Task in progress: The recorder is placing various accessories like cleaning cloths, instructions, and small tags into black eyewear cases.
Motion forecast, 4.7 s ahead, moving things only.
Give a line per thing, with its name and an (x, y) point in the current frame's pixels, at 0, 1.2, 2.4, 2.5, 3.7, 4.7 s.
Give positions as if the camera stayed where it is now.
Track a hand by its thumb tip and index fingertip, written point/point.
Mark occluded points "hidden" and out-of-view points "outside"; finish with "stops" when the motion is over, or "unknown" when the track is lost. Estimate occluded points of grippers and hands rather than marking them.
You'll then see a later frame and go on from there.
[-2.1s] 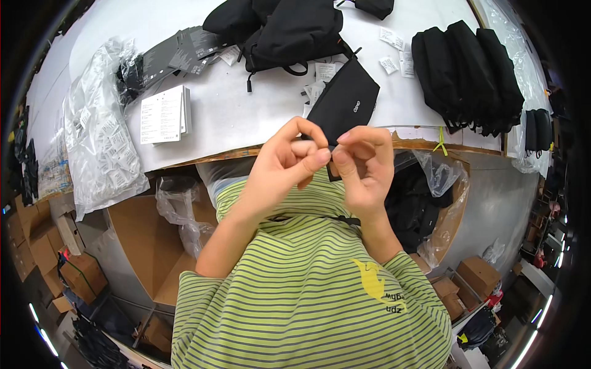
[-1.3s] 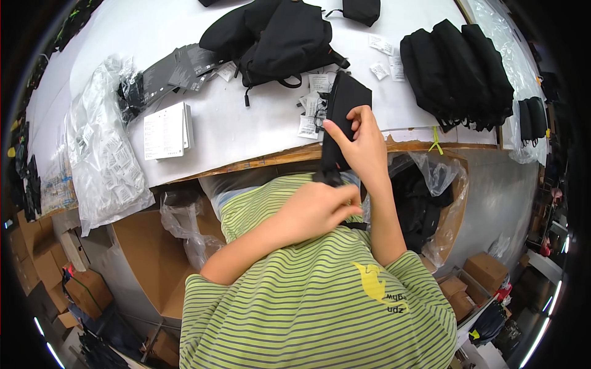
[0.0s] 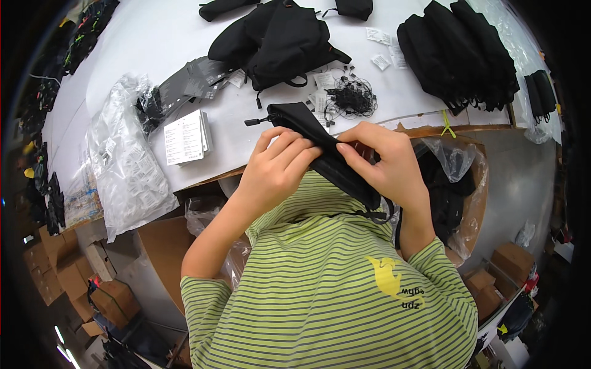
black zippered eyewear case: (325, 155) (271, 172) (267, 193) (280, 196) (316, 176) (323, 156)
dark gray and white hang tag set: hidden hidden (378, 120) (374, 108) hidden hidden
left hand: (304, 159)/(312, 148) (267, 178)/(261, 168) (262, 207)/(254, 202) (281, 217)/(272, 210) (322, 197)/(318, 184) (309, 146)/(306, 131)
right hand: (343, 149)/(347, 142) (327, 199)/(322, 176) (380, 125)/(378, 124) (378, 101)/(367, 107) (329, 177)/(341, 166) (353, 181)/(363, 173)

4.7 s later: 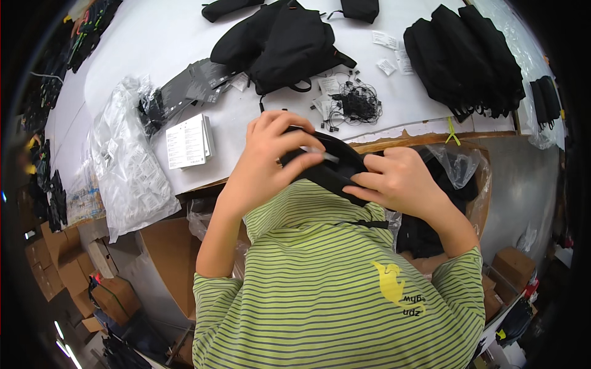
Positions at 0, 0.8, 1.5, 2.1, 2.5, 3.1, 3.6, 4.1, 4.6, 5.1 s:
black zippered eyewear case: (325, 164) (297, 164) (261, 146) (280, 138) (295, 163) (511, 25) (483, 40) stops
dark gray and white hang tag set: hidden hidden hidden hidden hidden (186, 142) (183, 144) (185, 165) (210, 166) (213, 162)
thin black tag string: hidden hidden hidden hidden hidden hidden hidden hidden (366, 61) (381, 96)
left hand: (311, 154)/(309, 139) (286, 151)/(289, 140) (241, 127)/(255, 119) (241, 137)/(260, 126) (261, 168)/(249, 141) (175, 151)/(162, 141) (182, 152)/(162, 151) (182, 170)/(170, 165) (221, 166)/(195, 150) (237, 161)/(212, 147)
right hand: (354, 190)/(365, 182) (327, 123)/(314, 115) (300, 195)/(305, 189) (314, 174)/(281, 157) (329, 159)/(326, 134) (524, 75)/(536, 66) (469, 56)/(469, 46) (366, 84)/(373, 84) (380, 53)/(379, 57) (386, 96)/(389, 90)

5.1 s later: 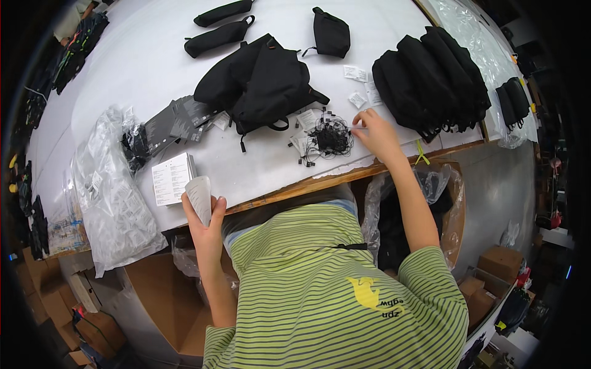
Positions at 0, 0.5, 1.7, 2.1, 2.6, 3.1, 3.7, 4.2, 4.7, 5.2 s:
black zippered eyewear case: hidden hidden hidden hidden hidden hidden (251, 134) (245, 146) (246, 154) (247, 152)
dark gray and white hang tag set: (199, 199) (267, 189) (292, 204) (289, 215) (293, 234) (291, 202) (294, 160) (281, 174) (284, 171) (286, 172)
thin black tag string: (353, 127) (319, 158) (309, 193) (308, 200) (290, 212) (289, 186) (288, 152) (269, 185) (283, 186) (288, 187)
left hand: (223, 199)/(197, 185) (274, 190)/(263, 180) (286, 208)/(289, 194) (285, 218)/(290, 202) (287, 214)/(289, 210) (284, 169)/(284, 166) (277, 163)/(276, 152) (259, 187)/(257, 186) (270, 195)/(267, 191) (281, 194)/(277, 191)
right hand: (357, 127)/(360, 121) (319, 162)/(323, 162) (305, 200)/(311, 188) (304, 206)/(316, 196) (296, 219)/(298, 209) (300, 198)/(302, 197) (299, 164)/(300, 163) (278, 190)/(279, 183) (300, 178)/(301, 171) (294, 181)/(292, 182)

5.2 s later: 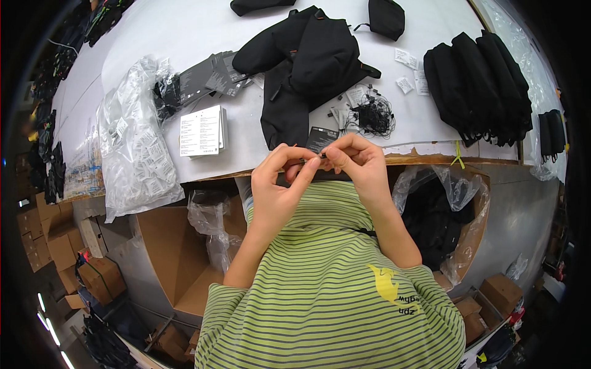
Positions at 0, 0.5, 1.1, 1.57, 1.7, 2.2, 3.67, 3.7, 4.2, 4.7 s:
black zippered eyewear case: (284, 113) (286, 112) (294, 116) (314, 151) (313, 154) (316, 161) (310, 194) (311, 195) (298, 196) (314, 200)
dark gray and white hang tag set: (321, 141) (321, 146) (339, 182) hidden hidden hidden hidden hidden (344, 147) (397, 143)
left hand: (314, 163)/(309, 159) (314, 164)/(309, 160) (335, 198)/(332, 193) (288, 148)/(305, 136) (286, 165)/(294, 158) (291, 177)/(300, 165) (295, 208)/(308, 193) (295, 208)/(307, 193) (283, 204)/(287, 192) (303, 204)/(300, 202)
right hand: (329, 151)/(327, 153) (326, 155)/(326, 155) (323, 124)/(316, 128) (334, 164)/(338, 160) (345, 163)/(350, 158) (344, 173)/(347, 166) (329, 177)/(327, 167) (332, 180)/(323, 164) (370, 151)/(356, 152) (411, 129)/(385, 124)

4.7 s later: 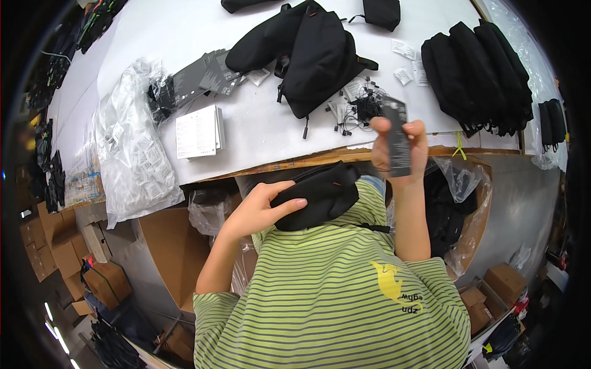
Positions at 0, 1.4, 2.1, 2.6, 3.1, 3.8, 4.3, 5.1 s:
black zippered eyewear case: (314, 196) (319, 189) (321, 179) (298, 132) (308, 159) (280, 128) (320, 138) (534, 60)
small white sachet: (258, 77) (258, 77) (253, 72) (305, 141) hidden hidden hidden hidden
left hand: (303, 202)/(300, 200) (314, 206)/(314, 196) (254, 75)/(249, 72) (270, 144)/(241, 108) (304, 155)/(305, 140) (273, 117)/(279, 106) (285, 145)/(257, 109) (173, 139)/(152, 127)
right hand: (410, 121)/(383, 118) (329, 198)/(334, 188) (348, 198)/(351, 187) (341, 168)/(343, 157) (346, 131)/(330, 132) (341, 185)/(345, 177) (353, 173)/(344, 140) unknown

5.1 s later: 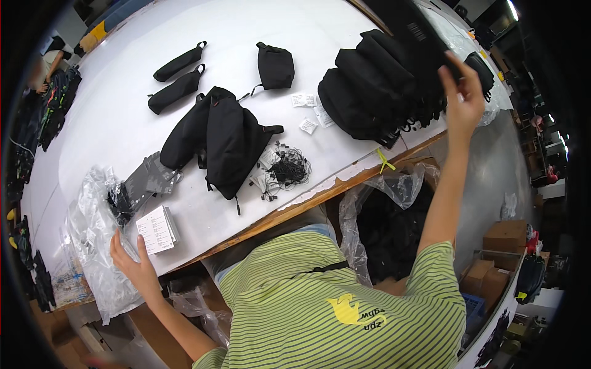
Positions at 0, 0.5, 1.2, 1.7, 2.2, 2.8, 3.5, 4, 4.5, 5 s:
black zippered eyewear case: (414, 39) (413, 51) (403, 50) stops
bunch of black eyewear cases: (233, 143) (233, 143) (233, 143) (233, 143) (233, 143) (233, 143) (233, 143) (233, 143) (208, 143) (222, 177)
dark gray and white hang tag set: (154, 231) (154, 231) (151, 229) (147, 244) (185, 241) (242, 234) (258, 248) (265, 224) (276, 210) (278, 217)
thin black tag string: hidden hidden hidden (348, 146) (317, 160) (258, 218) (263, 228) (271, 218) (285, 200) (268, 210)
left hand: (138, 238)/(118, 230) (150, 237)/(138, 234) (147, 229)/(133, 230) (141, 242)/(137, 235) (192, 234)/(178, 222) (250, 227)/(244, 223) (249, 232)/(253, 229) (241, 188)/(231, 176) (188, 174)/(178, 158) (206, 185)/(196, 171)
right hand: (436, 71)/(443, 58) (423, 65)/(420, 44) (308, 151)/(311, 150) (357, 149)/(359, 140) (323, 161)/(324, 158) (265, 221)/(266, 216) (268, 228)/(266, 222) (272, 223)/(276, 227) (286, 204)/(288, 208) (269, 210)/(272, 212)

